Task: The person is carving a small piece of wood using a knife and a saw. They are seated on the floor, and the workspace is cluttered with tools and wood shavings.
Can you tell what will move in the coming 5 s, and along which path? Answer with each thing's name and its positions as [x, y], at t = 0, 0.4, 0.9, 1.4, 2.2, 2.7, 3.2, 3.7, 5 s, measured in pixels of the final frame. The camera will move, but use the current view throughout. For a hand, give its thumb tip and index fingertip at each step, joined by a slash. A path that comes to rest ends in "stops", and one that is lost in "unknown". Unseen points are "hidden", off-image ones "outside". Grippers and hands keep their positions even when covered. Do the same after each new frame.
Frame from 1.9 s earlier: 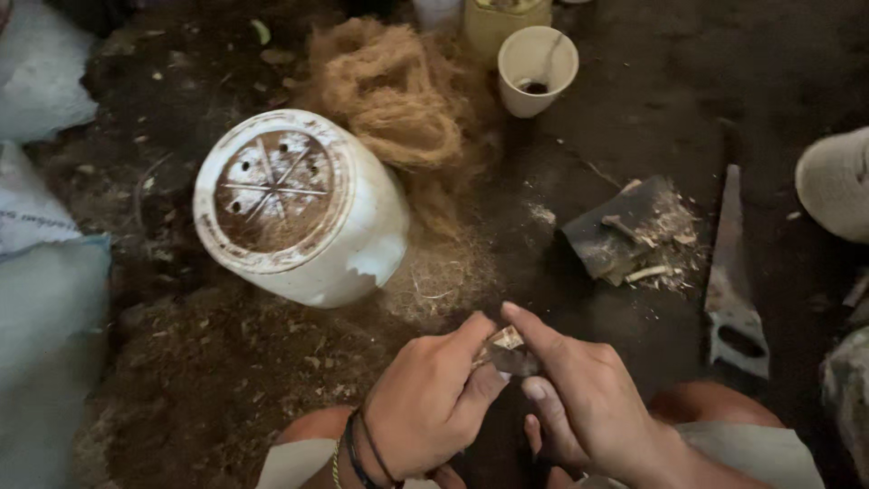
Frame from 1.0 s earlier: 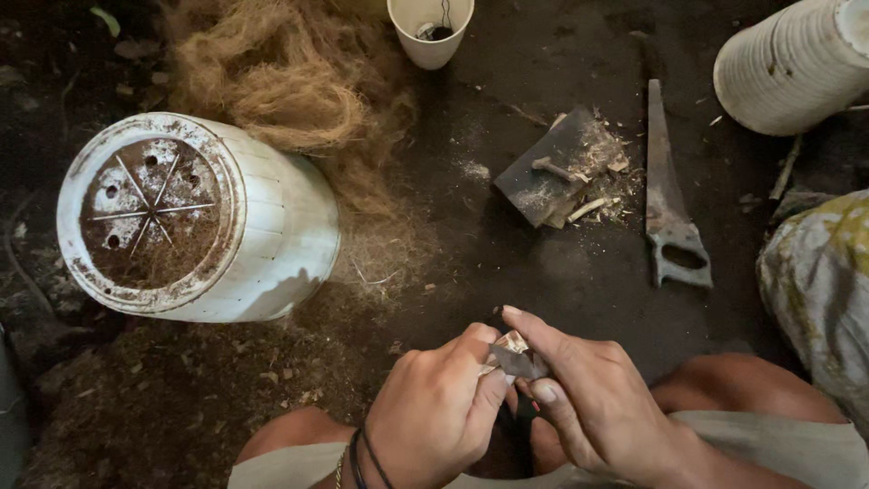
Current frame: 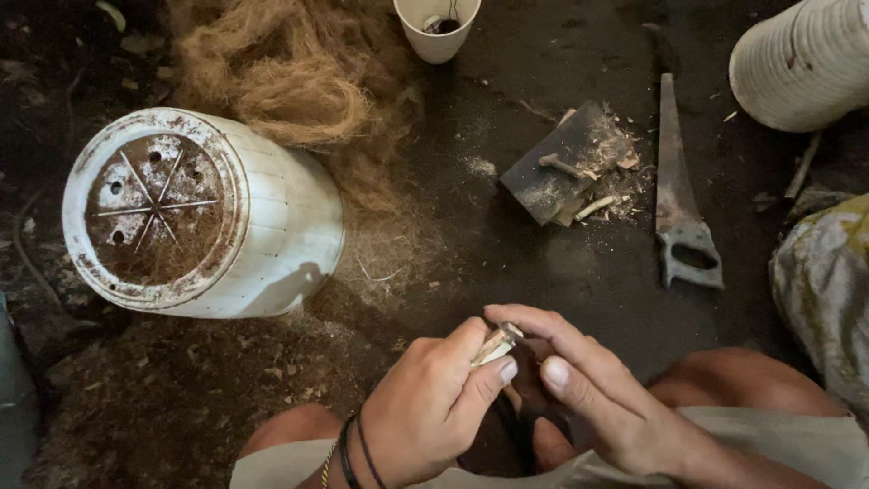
small carving knife: [525, 356] [528, 354] [520, 351] [518, 365] [514, 362] [535, 355] [526, 362] [512, 364] [510, 371]
small pale piece of wood: [494, 348] [493, 350] [501, 350] [497, 346] [506, 347] [499, 346] [500, 357] [497, 347] [494, 366]
left hand: [507, 363]/[487, 366] [505, 366]/[498, 365] [490, 357]/[479, 351] [500, 371]/[496, 364] [503, 380]/[495, 354] [511, 377]/[517, 375] [513, 379]/[507, 362] [507, 382]/[518, 365] [505, 397]/[511, 367]
right hand: [545, 363]/[496, 314] [547, 366]/[495, 320] [531, 361]/[493, 328] [524, 382]/[498, 302] [521, 375]/[514, 323] [554, 360]/[498, 313] [547, 364]/[492, 341] [513, 384]/[497, 302] [517, 380]/[498, 331]

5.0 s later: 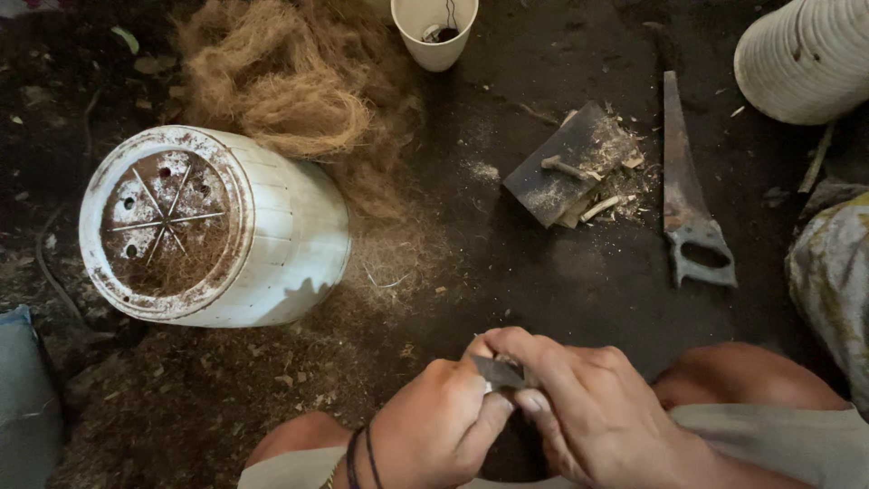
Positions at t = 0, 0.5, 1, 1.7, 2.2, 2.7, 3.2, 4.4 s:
small carving knife: [508, 376] [532, 345] [516, 361] [520, 360] [524, 360] [516, 356] [528, 372] [512, 370]
small pale piece of wood: [494, 372] [490, 332] [492, 342] [497, 349] [491, 354] [499, 357] [484, 341] [495, 355]
left hand: [505, 402]/[511, 373] [492, 345]/[498, 358] [496, 359]/[497, 361] [503, 372]/[497, 352] [503, 375]/[486, 368] [503, 382]/[479, 366] [493, 365]/[490, 360] [509, 392]/[509, 368]
right hand: [516, 386]/[496, 336] [553, 362]/[502, 296] [524, 377]/[502, 301] [528, 369]/[498, 324] [544, 368]/[494, 336] [525, 365]/[497, 340] [540, 382]/[509, 295] [517, 387]/[503, 325]

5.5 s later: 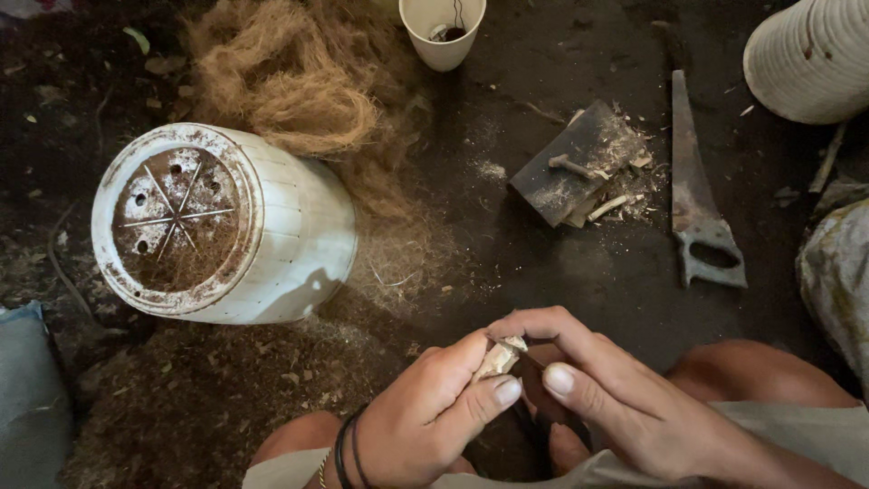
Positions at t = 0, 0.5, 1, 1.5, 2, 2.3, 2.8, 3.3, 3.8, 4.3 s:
small carving knife: [530, 361] [531, 364] [528, 369] [534, 372] [529, 383] [524, 383] [513, 373] [528, 340] [533, 353] [523, 359]
small pale piece of wood: [498, 359] [497, 363] [507, 362] [507, 356] [505, 363] [501, 364] [502, 364] [494, 338] [504, 351] [507, 351]
left hand: [508, 386]/[524, 360] [509, 394]/[510, 369] [515, 391]/[497, 358] [503, 383]/[528, 382] [502, 390]/[520, 401] [506, 403]/[539, 382] [514, 402]/[498, 341] [502, 349]/[500, 342] [507, 363]/[505, 374] [507, 378]/[489, 362]
right hand: [549, 370]/[496, 340] [549, 371]/[504, 340] [535, 373]/[507, 342] [545, 396]/[507, 318] [541, 398]/[506, 318] [533, 401]/[505, 314] [522, 389]/[512, 334] [542, 351]/[492, 314] [550, 370]/[501, 338] [531, 373]/[504, 331]

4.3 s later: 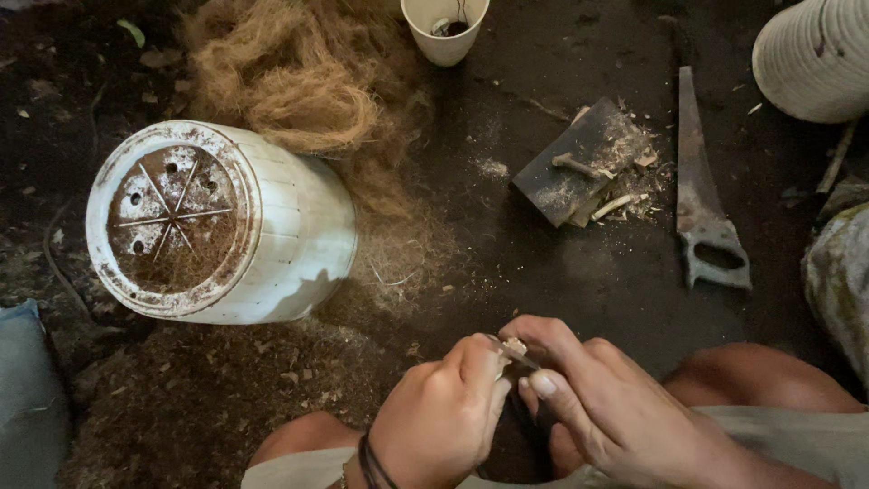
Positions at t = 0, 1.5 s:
small carving knife: [524, 361] [523, 390]
small pale piece of wood: [508, 353] [508, 372]
left hand: [508, 381]/[490, 364] [517, 408]/[508, 375]
right hand: [532, 377]/[505, 334] [529, 404]/[521, 343]

